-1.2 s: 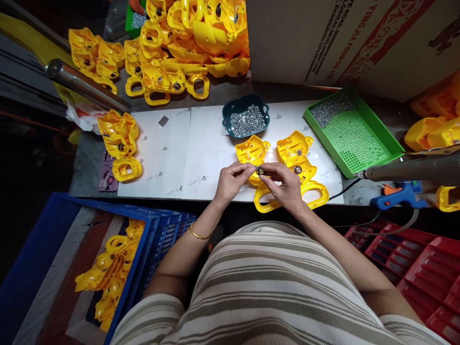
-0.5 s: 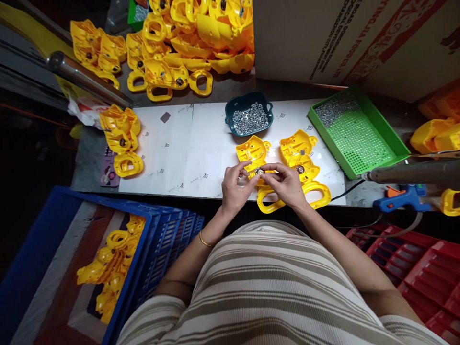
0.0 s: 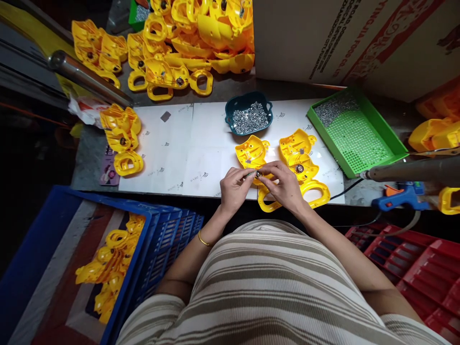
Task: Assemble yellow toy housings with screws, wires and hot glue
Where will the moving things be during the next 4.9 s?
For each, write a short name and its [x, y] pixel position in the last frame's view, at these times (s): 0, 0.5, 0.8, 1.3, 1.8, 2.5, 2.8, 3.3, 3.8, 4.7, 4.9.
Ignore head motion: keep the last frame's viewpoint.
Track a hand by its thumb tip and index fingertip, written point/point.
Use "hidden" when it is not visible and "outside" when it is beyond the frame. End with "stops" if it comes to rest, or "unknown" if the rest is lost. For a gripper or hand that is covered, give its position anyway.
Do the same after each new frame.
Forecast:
left hand: [253, 174]/[255, 170] [257, 184]/[242, 159] [259, 184]/[247, 159] [255, 185]/[248, 155] [258, 178]/[251, 151] [256, 179]/[251, 151] [255, 179]/[251, 151] [260, 182]/[264, 168] [265, 179]/[267, 178] [260, 201]/[256, 197] [259, 200]/[255, 197]
right hand: [261, 176]/[259, 171] [261, 175]/[259, 172] [261, 174]/[260, 171] [263, 176]/[260, 172] [262, 177]/[262, 175] [288, 177]/[286, 172] [278, 183]/[278, 180] [270, 190]/[269, 189] [273, 180]/[269, 179] [265, 188]/[264, 188] [265, 190]/[264, 187]

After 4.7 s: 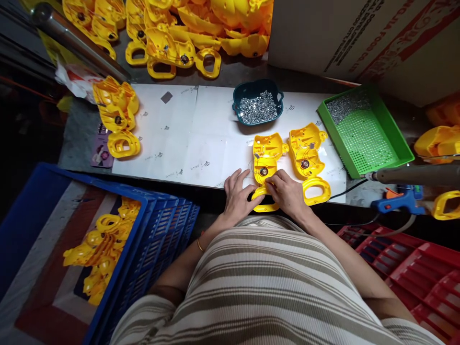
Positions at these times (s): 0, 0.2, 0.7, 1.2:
left hand: [261, 195]/[257, 190] [260, 193]/[256, 190] [261, 194]/[258, 191] [257, 167]/[252, 163]
right hand: [268, 182]/[266, 182] [268, 183]/[266, 181] [274, 199]/[264, 184] [280, 171]/[275, 162]

